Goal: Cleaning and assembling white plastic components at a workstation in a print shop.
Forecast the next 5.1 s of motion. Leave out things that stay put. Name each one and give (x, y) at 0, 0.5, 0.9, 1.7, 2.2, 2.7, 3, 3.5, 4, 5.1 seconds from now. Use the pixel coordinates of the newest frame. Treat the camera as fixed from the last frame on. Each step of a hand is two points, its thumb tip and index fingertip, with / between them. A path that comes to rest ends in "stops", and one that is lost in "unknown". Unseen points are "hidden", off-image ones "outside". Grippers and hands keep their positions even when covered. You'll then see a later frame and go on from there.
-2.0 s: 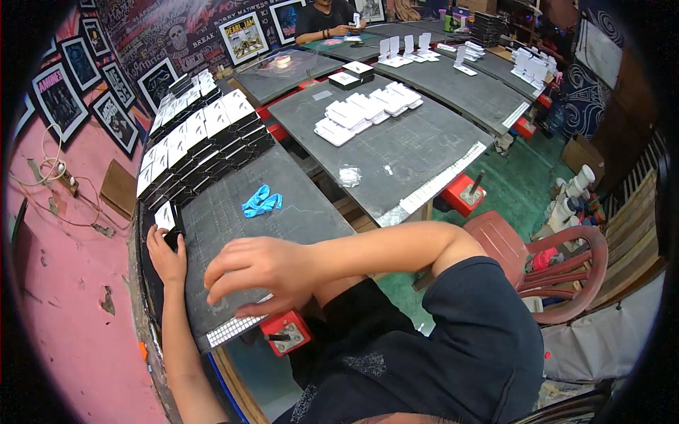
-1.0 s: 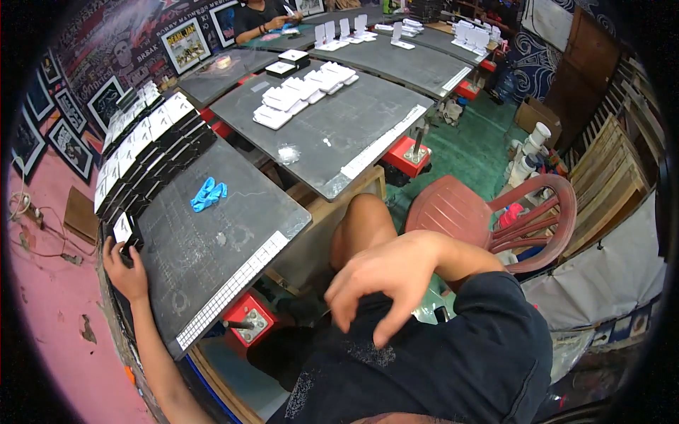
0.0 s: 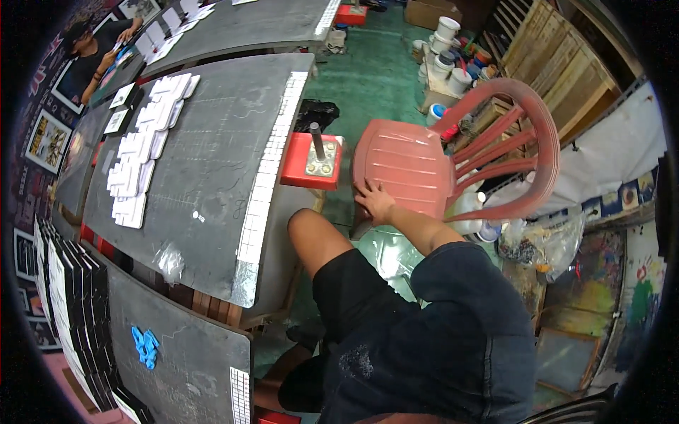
white folding phone stand with red logo: hidden hidden hidden hidden hidden hidden outside outside (293, 2) (280, 69)
white folding phone stand with red logo: hidden hidden hidden hidden hidden hidden hidden outside outside (284, 12)
left hand: (275, 384)/(280, 378) (291, 401)/(295, 402) (319, 421)/outside outside (356, 169)/(352, 171) (358, 197)/(364, 213) (307, 168)/(316, 177) (275, 128)/(281, 134) outside (274, 45)/(266, 36)
right hand: (371, 217)/(359, 198) (395, 235)/(384, 200) (393, 239)/(393, 220) (416, 221)/(417, 213) (393, 59)/(395, 54) outside outside outside outside outside

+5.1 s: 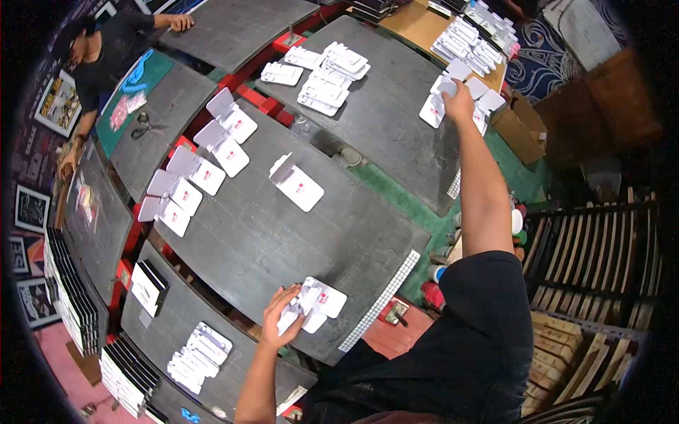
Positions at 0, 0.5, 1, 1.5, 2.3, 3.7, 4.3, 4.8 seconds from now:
white folding phone stand with red logo: (302, 313) (309, 305) (300, 331) (237, 419) (225, 404) (228, 416) outside outside
white folding phone stand with red logo: (327, 298) (327, 298) (316, 293) (261, 343) outside (169, 411) (172, 419) (172, 419)
white folding phone stand with red logo: (448, 93) (408, 251) (352, 307) (299, 362) outside (196, 408) (204, 417) outside
left hand: (302, 314)/(299, 292) (301, 313)/(291, 294) (288, 344)/(277, 331) outside (218, 415)/(211, 415) outside/(210, 422) outside outside
right hand: (443, 91)/(456, 78) (410, 223)/(402, 213) (332, 293)/(317, 286) (282, 336)/(259, 321) (241, 418)/(228, 407) (186, 399)/(179, 394) (201, 409)/(192, 405) outside/(196, 423)

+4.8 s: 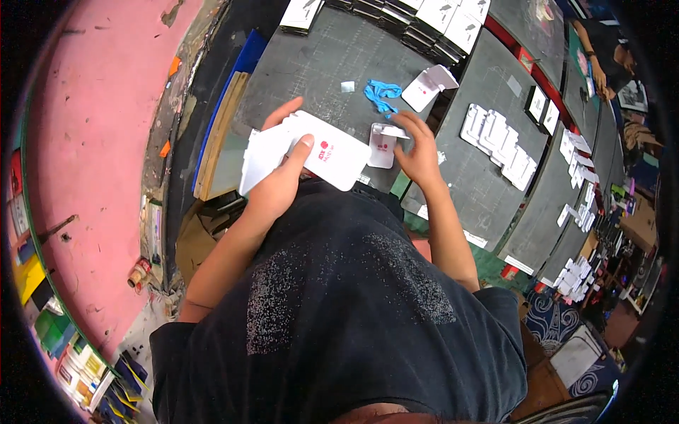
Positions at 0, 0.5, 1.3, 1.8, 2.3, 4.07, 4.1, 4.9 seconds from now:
white folding phone stand with red logo: (308, 152) (358, 174) (357, 182) (337, 138) (316, 130) (452, 201) (462, 199) (527, 224)
white folding phone stand with red logo: (384, 143) (389, 142) (408, 140) (408, 140) (386, 145) (378, 142) stops
left hand: (309, 139)/(300, 107) (363, 188)/(336, 100) (381, 212)/(346, 98) (344, 143)/(344, 73) (315, 127)/(339, 74) (426, 195)/(426, 172) (422, 191)/(423, 171) (273, 181)/(275, 176)
right hand: (399, 138)/(395, 117) (373, 188)/(388, 140) (386, 213)/(391, 184) (424, 154)/(439, 122) (393, 131)/(394, 116) (465, 201)/(471, 192) (475, 203)/(480, 196) (525, 230)/(523, 236)

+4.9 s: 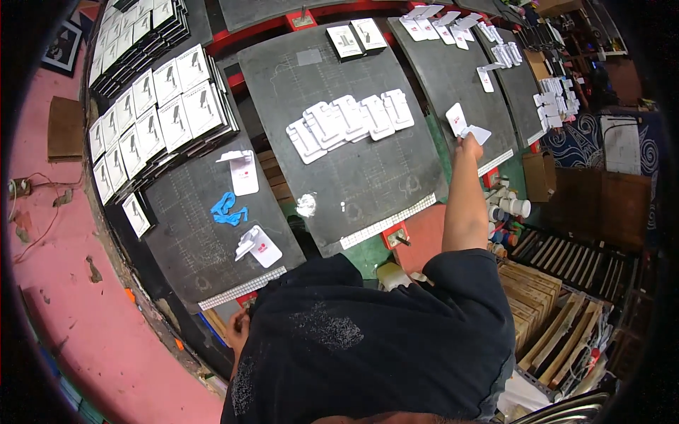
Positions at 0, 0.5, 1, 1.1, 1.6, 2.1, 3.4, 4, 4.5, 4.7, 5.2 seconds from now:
white folding phone stand with red logo: (464, 124) (467, 100) (466, 86) (467, 85) (446, 64) (435, 60) stops
white folding phone stand with red logo: (258, 246) (258, 246) (258, 246) (258, 246) (258, 246) (258, 246) (258, 244) (224, 302) (210, 328) (208, 332) (201, 342)
left hand: (244, 315)/(243, 309) (238, 329)/(247, 319) (238, 333)/(246, 322) (237, 334)/(249, 322) (238, 338)/(251, 326) (242, 334)/(253, 323) (243, 282)/(233, 269) (230, 340)/(197, 253) (234, 337)/(176, 286) (232, 344)/(172, 294) (226, 351)/(163, 308)
right hand: (467, 131)/(472, 135) (474, 107)/(481, 108) (464, 86)/(475, 92) (452, 88)/(469, 98) (440, 78)/(452, 64) (412, 79)/(429, 65) (254, 232)/(253, 224) (242, 338)/(201, 295) (250, 325)/(205, 316) (248, 338)/(208, 329) (235, 349)/(198, 327)

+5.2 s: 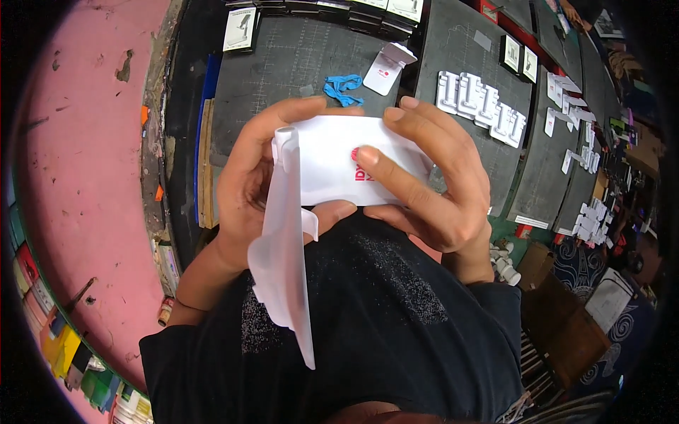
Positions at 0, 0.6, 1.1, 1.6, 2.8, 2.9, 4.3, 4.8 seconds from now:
white folding phone stand with red logo: (329, 180) (327, 182) (342, 181) (343, 186) (340, 194) (344, 199) (372, 225) (370, 224)
left hand: (352, 212)/(319, 99) (352, 211)/(319, 100) (356, 209)/(328, 106) (359, 213)/(335, 112) (360, 219)/(333, 111) (363, 224)/(340, 116) (381, 230)/(382, 176) (384, 233)/(380, 176)
right hand: (360, 217)/(354, 157) (369, 206)/(374, 162) (374, 208)/(361, 153) (367, 211)/(360, 149) (378, 195)/(376, 151) (381, 188)/(380, 153) (396, 205)/(399, 201) (400, 207)/(408, 202)

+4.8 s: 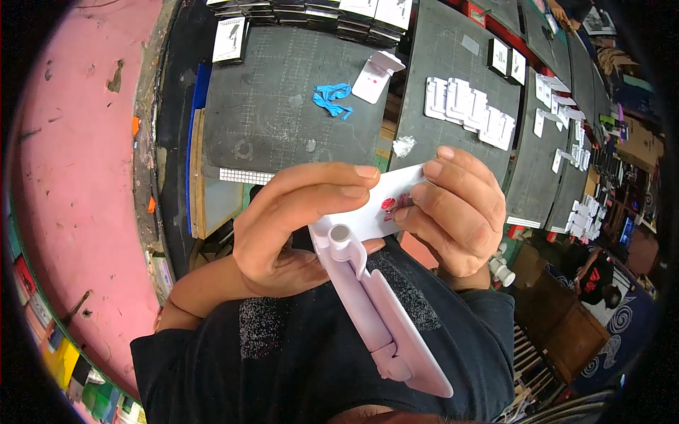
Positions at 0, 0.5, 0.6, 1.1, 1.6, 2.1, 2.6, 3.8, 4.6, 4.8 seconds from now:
white folding phone stand with red logo: (361, 235) (359, 235) (359, 235) (358, 234) (357, 228) (356, 228) (353, 227) (349, 225) (367, 202) (364, 206)
left hand: (375, 244)/(369, 191) (373, 245)/(366, 193) (374, 245)/(368, 193) (375, 246)/(364, 192) (376, 244)/(362, 186) (376, 242)/(363, 181) (374, 245)/(357, 179) (373, 242)/(355, 173) (362, 228)/(354, 122) (363, 224)/(356, 129)
right hand: (390, 218)/(397, 214) (395, 222)/(393, 209) (395, 222)/(394, 210) (398, 222)/(396, 210) (392, 215)/(407, 217) (392, 215)/(411, 216) (394, 217)/(410, 216) (396, 223)/(410, 217) (397, 198)/(402, 151) (378, 194)/(388, 149)

